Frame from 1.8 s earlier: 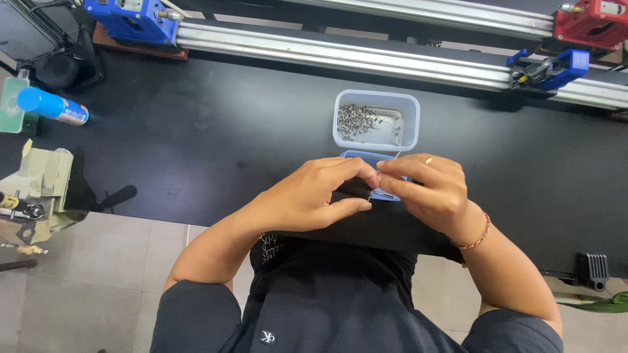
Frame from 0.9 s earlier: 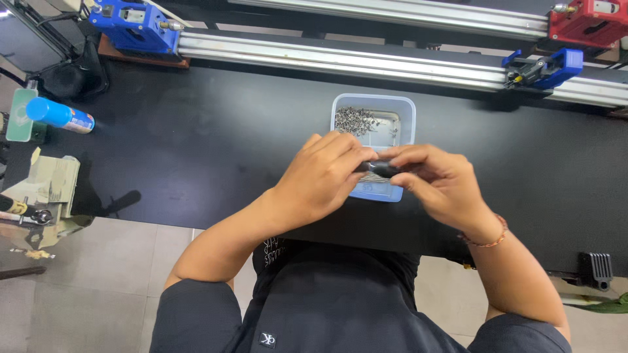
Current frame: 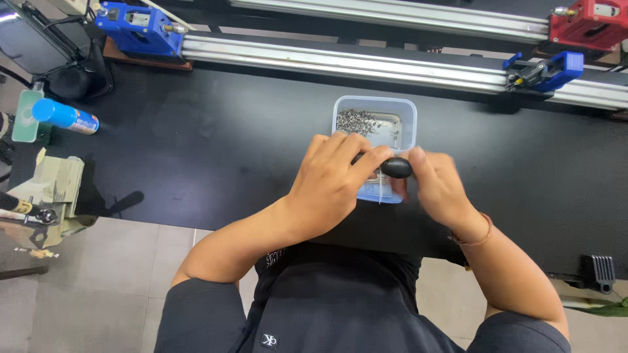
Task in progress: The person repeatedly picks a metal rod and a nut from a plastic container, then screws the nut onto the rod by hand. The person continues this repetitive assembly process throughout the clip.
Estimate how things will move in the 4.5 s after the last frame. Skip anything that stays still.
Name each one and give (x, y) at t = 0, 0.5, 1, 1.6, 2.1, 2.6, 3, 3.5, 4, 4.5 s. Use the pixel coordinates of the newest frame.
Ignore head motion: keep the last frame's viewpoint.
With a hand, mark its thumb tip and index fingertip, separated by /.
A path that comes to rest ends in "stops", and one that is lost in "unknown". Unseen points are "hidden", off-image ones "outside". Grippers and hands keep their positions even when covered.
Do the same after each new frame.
black-handled tool with metal pin: (361, 158) (361, 159) (361, 160) (357, 161) (353, 159) (324, 150) (344, 200) (349, 198) (356, 169) (355, 170)
black oval tool handle with socket: (396, 168) (397, 169) (397, 172) (395, 172) (398, 167) hidden hidden hidden (412, 186) (394, 172)
left hand: (375, 165)/(387, 152) (370, 165)/(389, 154) (371, 168)/(393, 153) (371, 169)/(388, 158) (367, 178)/(380, 106) (339, 162)/(344, 120) (354, 207)/(361, 194) (358, 211)/(369, 196) (361, 176)/(368, 158) (359, 175)/(367, 159)
right hand: (413, 144)/(395, 196) (407, 146)/(396, 201) (410, 149)/(395, 202) (409, 152)/(394, 195) (385, 174)/(396, 159) (380, 177)/(375, 181) (379, 197)/(372, 203) (378, 180)/(371, 185) (408, 188)/(404, 185) (395, 179)/(396, 168)

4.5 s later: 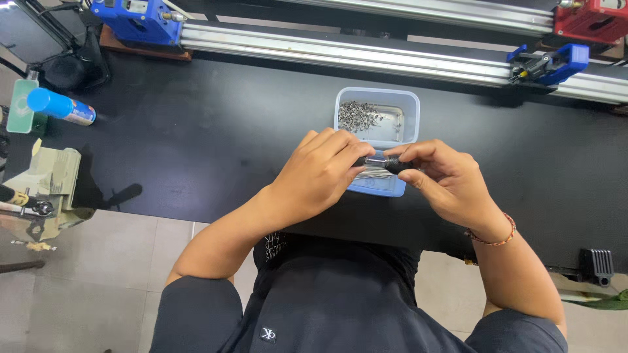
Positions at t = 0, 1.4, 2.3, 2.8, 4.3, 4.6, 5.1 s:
black-handled tool with metal pin: (359, 162) (350, 153) (357, 155) (356, 159) (337, 167) (337, 182) (352, 201)
left hand: (362, 167)/(371, 151) (367, 158)/(377, 145) (371, 160)/(385, 149) (372, 165)/(392, 151) (347, 179)/(360, 146) (347, 194)/(361, 167) (364, 216)/(369, 195)
right hand: (399, 172)/(400, 160) (383, 183)/(393, 147) (408, 137)/(391, 196) (410, 146)/(402, 198) (385, 166)/(392, 173) (382, 167)/(386, 170) (397, 205)/(378, 197)

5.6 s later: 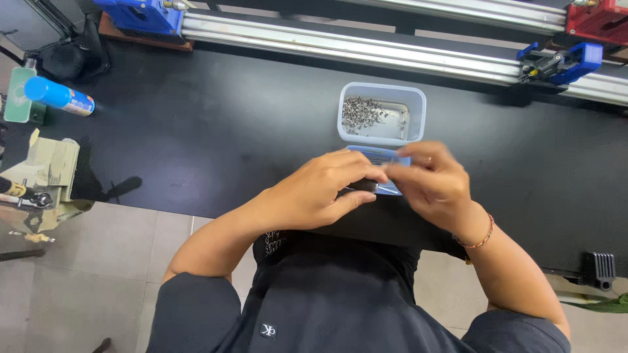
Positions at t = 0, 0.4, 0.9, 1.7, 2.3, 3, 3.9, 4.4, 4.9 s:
black-handled tool with metal pin: (364, 185) (369, 161) (366, 163) (365, 155) (362, 154) (375, 161) (323, 105) (325, 149) (337, 180)
black oval tool handle with socket: hidden (409, 165) (390, 166) (404, 166) (400, 164) (405, 166) (432, 149) hidden hidden
thin metal rod: (386, 171) (373, 144) (372, 165) (384, 189) (381, 171) (385, 166) hidden hidden hidden
left hand: (374, 198)/(385, 182) (367, 163)/(378, 149) (363, 168)/(375, 153) (382, 165)/(400, 148) (362, 157)/(389, 152) (378, 161)/(391, 122) (323, 115)/(337, 76) (341, 163)/(348, 122) (348, 189)/(358, 173)
right hand: (397, 173)/(388, 172) (409, 173)/(409, 140) (394, 185)/(394, 162) (418, 144)/(396, 202) (417, 162)/(412, 143) (415, 166)/(407, 173) (415, 145)/(432, 146) (384, 172)/(382, 171) (387, 167)/(390, 167)

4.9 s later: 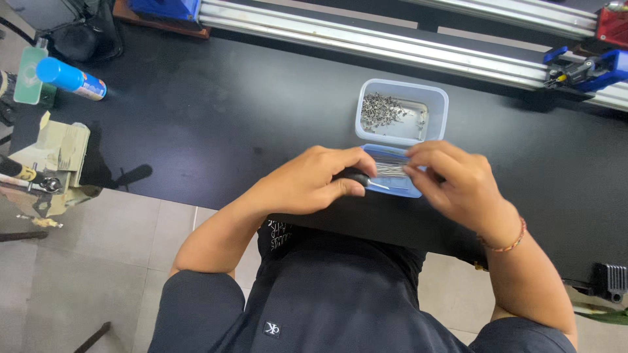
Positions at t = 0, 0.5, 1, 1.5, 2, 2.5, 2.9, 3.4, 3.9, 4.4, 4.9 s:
black-handled tool with metal pin: (356, 179) (379, 189) (386, 160) (393, 161) (413, 168) (410, 167) (403, 164) (403, 165) (404, 170) (345, 104) (347, 155)
black oval tool handle with socket: hidden hidden (429, 171) (417, 163) (432, 168) (432, 168) (430, 167) (429, 168) (427, 173) (447, 153) hidden
thin metal rod: hidden (402, 178) (401, 170) (401, 163) (411, 195) (411, 181) (412, 168) (409, 171) (409, 172) hidden hidden
left hand: (367, 189)/(378, 173) (391, 203)/(399, 189) (386, 167)/(397, 152) (392, 166)/(406, 151) (411, 169)/(437, 147) (391, 156)/(439, 139) (402, 162)/(424, 124) (396, 162)/(424, 127) (395, 159)/(425, 139) (342, 117)/(361, 68) (358, 173)/(370, 134)
right hand: (407, 168)/(410, 168) (411, 182)/(399, 185) (426, 181)/(422, 158) (424, 172)/(422, 158) (454, 146)/(436, 207) (451, 143)/(443, 203) (429, 175)/(428, 163) (422, 177)/(430, 159) (411, 183)/(428, 160) (429, 158)/(433, 151) (398, 165)/(403, 163)

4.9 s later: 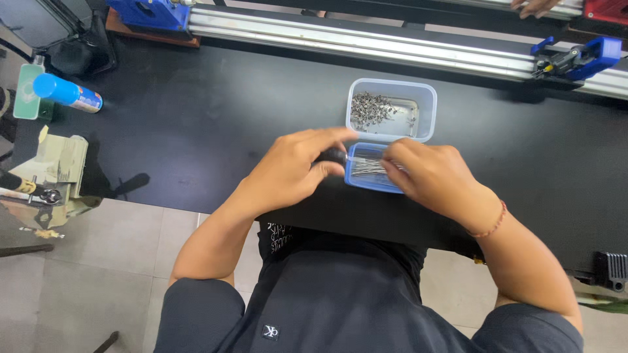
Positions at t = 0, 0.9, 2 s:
black-handled tool with metal pin: (335, 156) (371, 186) (382, 165)
left hand: (347, 173)/(356, 134) (380, 198)/(392, 182) (385, 169)/(394, 154)
right hand: (388, 163)/(393, 162) (400, 174)/(394, 172) (414, 174)/(410, 155)

